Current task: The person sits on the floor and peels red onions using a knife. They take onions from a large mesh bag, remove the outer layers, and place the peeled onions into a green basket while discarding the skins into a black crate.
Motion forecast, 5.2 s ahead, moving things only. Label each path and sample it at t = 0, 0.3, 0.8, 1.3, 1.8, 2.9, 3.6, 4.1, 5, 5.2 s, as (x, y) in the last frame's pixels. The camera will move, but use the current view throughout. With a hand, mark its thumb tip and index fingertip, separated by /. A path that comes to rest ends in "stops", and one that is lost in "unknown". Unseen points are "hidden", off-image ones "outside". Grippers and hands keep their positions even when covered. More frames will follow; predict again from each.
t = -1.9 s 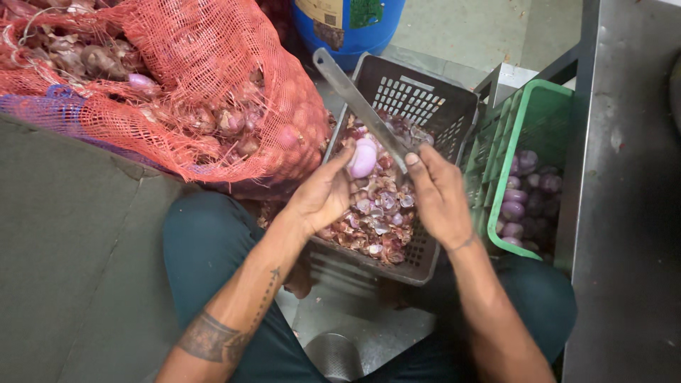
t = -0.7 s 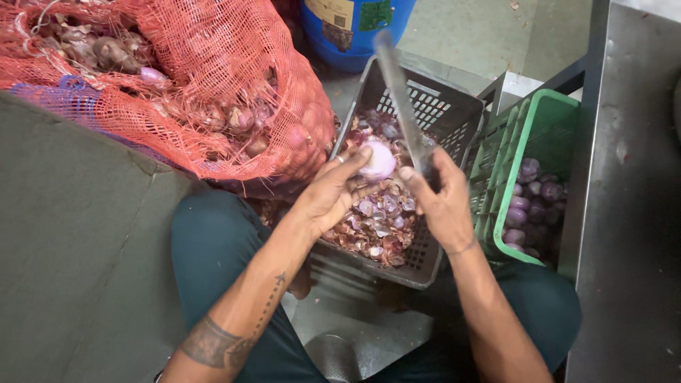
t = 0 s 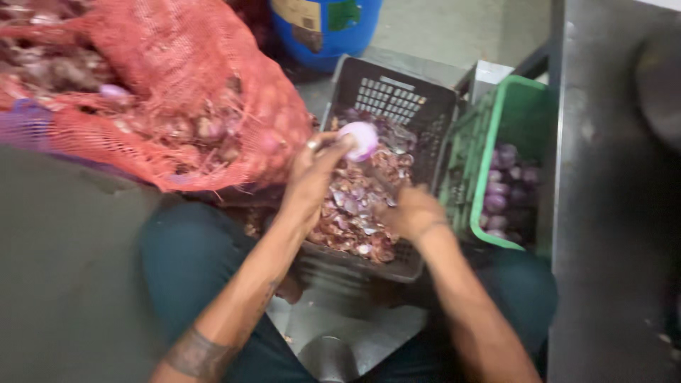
long steel knife: (385, 187) (358, 223) (357, 233) (367, 224) (377, 214) (414, 127) (385, 117) (394, 113) (413, 124) (395, 108)
peeled purple onion: (359, 140) (534, 195) (498, 224) stops
red onion: hidden hidden hidden hidden (269, 127) (367, 153) (369, 154) (375, 157) (399, 149) (376, 158)
left hand: (351, 147)/(351, 142) (536, 179)/(488, 174) (252, 122)/(249, 121) (247, 121)/(246, 120) (281, 142)/(257, 109) (364, 166)/(369, 133) (361, 167)/(362, 137) (357, 156)/(357, 130) (357, 163)/(345, 126) (360, 175)/(369, 142)
right hand: (375, 208)/(381, 175) (365, 239)/(384, 222) (355, 251)/(375, 234) (366, 242)/(385, 227) (377, 233)/(397, 233) (410, 163)/(405, 164) (374, 177)/(389, 154) (375, 177)/(392, 143) (408, 159)/(406, 135) (376, 178)/(397, 143)

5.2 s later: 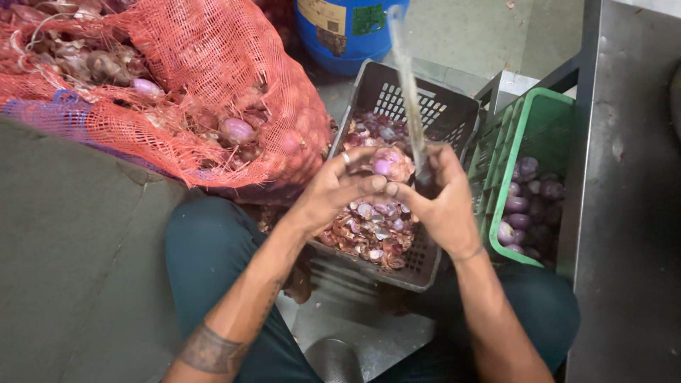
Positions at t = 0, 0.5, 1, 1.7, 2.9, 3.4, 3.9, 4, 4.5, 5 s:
long steel knife: (413, 117) (393, 129) (394, 135) (389, 135) (414, 133) (391, 136) (386, 134) (389, 134) (389, 129) (423, 126)
red onion: (390, 166) (383, 171) (391, 183) (392, 182) (395, 170) (393, 183) (389, 173) (390, 174) (394, 170) (376, 154)
left hand: (375, 184)/(383, 150) (372, 193)/(385, 147) (379, 208)/(391, 155) (377, 202)/(387, 155) (378, 198)/(392, 151) (379, 202)/(388, 158) (386, 193)/(388, 149) (386, 194)/(388, 145) (392, 191)/(397, 145) (379, 178)/(374, 127)
right hand: (390, 187)/(413, 152) (399, 191)/(412, 188) (390, 210)/(417, 182) (391, 209)/(407, 176) (393, 197)/(438, 189) (395, 199)/(412, 179) (400, 176)/(385, 181) (405, 174)/(381, 181) (405, 175)/(392, 189) (457, 158)/(439, 175)

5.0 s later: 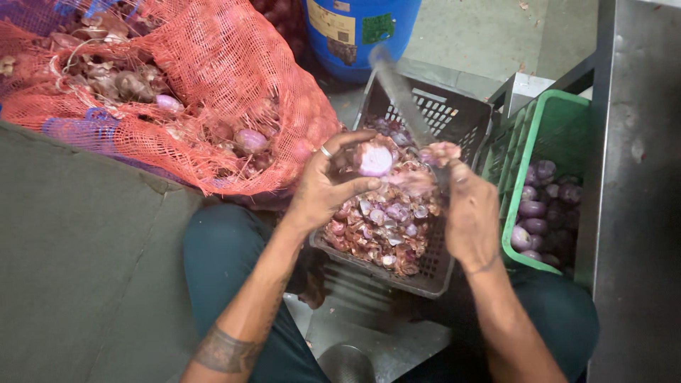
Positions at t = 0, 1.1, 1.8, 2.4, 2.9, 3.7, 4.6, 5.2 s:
long steel knife: (419, 130) (414, 129) (394, 139) (393, 131) (387, 141) (392, 135) (423, 153) (438, 142)
red onion: (372, 160) (371, 174) (384, 177) (388, 185) (386, 177) (377, 168) (392, 177) (403, 174)
left hand: (376, 184)/(370, 133) (369, 168)/(382, 156) (374, 188)/(388, 152) (380, 204)/(394, 158) (380, 193)/(386, 150) (382, 178)/(375, 148) (389, 201)/(389, 155) (379, 185)/(379, 173)
right hand: (453, 162)/(437, 179) (407, 182)/(408, 181) (392, 205)/(408, 192) (387, 207)/(403, 179) (390, 193)/(395, 197) (397, 168)/(406, 192) (407, 179)/(405, 172) (406, 179)/(415, 167)

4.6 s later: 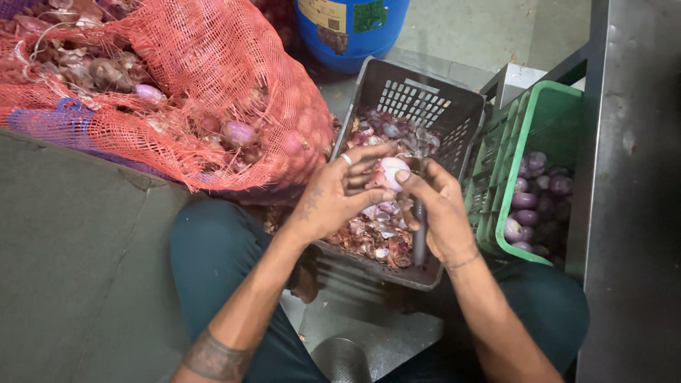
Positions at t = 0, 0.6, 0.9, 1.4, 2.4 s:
long steel knife: (421, 149) (436, 138) (438, 147) (420, 136) (386, 126)
red onion: (390, 173) (401, 170) (406, 168) (391, 174) (377, 168)
left hand: (388, 197)/(387, 151) (377, 182)/(378, 169) (364, 173)/(366, 164) (390, 208)/(384, 147) (376, 189)/(382, 148)
right hand: (405, 176)/(403, 168) (405, 176)/(414, 163) (420, 170)/(423, 161) (395, 180)/(403, 167) (396, 184)/(398, 179)

